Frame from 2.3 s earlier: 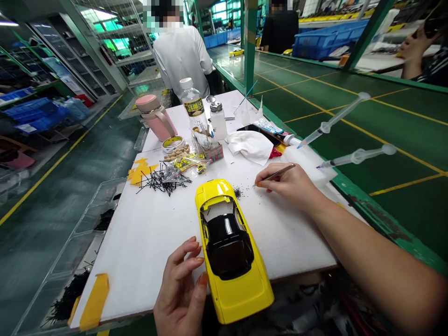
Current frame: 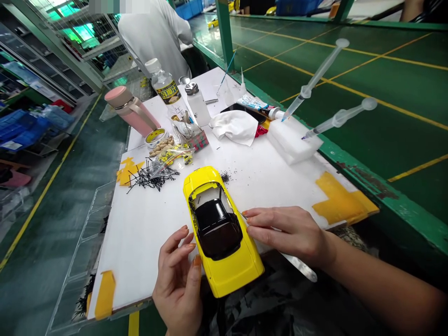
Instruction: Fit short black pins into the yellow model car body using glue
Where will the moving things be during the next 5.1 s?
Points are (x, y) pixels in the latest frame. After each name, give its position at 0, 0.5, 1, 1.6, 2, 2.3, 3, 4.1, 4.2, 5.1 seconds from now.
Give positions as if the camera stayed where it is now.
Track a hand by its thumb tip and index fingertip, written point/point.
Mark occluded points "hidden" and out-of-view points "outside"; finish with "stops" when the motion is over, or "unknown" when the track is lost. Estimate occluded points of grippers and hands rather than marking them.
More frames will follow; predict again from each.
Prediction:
metal tweezers: (279, 247) (278, 252) (283, 235) (284, 237) (285, 236) (285, 235) (284, 233) (267, 162) (252, 152) (194, 156)
left hand: (196, 256)/(194, 248) (197, 256)/(193, 249) (197, 256)/(193, 248) (197, 256)/(193, 248) (197, 256)/(193, 248) (197, 256)/(193, 248) (198, 256)/(194, 248) (196, 260)/(193, 251) (195, 260)/(194, 253) (190, 263)/(193, 258)
right hand: (259, 235)/(247, 236) (258, 236)/(248, 241) (264, 225)/(249, 227) (265, 228)/(248, 231) (263, 226)/(250, 231) (262, 228)/(249, 230) (263, 226)/(249, 229) (241, 173)/(239, 172) (234, 164)/(233, 164) (191, 155)/(186, 160)

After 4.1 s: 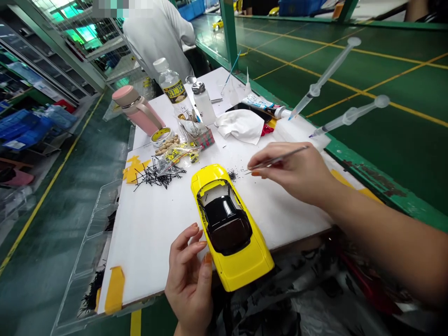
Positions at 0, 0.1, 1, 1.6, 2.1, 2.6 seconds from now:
yellow model car body with black roof: (229, 226) (229, 227) (223, 228) (224, 230) (226, 223) (214, 229)
metal tweezers: (277, 159) (262, 149) (201, 154) (213, 146) (227, 137) (278, 191)
left hand: (206, 255)/(204, 246) (205, 256)/(204, 248) (202, 258)/(205, 253) (204, 261)/(204, 255) (258, 272)/(267, 254) (226, 274)/(239, 272)
right hand: (251, 170)/(249, 169) (243, 162)/(243, 161) (198, 153)/(193, 158) (188, 158)/(191, 156) (215, 156)/(216, 153) (252, 220)/(252, 214)

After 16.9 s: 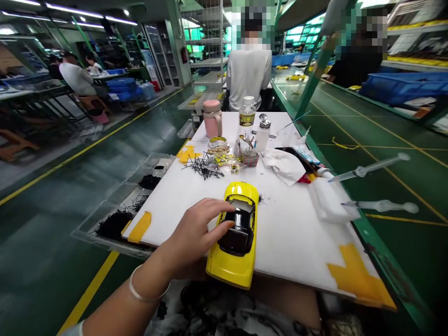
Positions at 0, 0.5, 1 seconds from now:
yellow model car body with black roof: (236, 231) (205, 245) (21, 273)
left hand: (232, 222)/(237, 212) (222, 214)/(213, 222) (24, 230)/(58, 237)

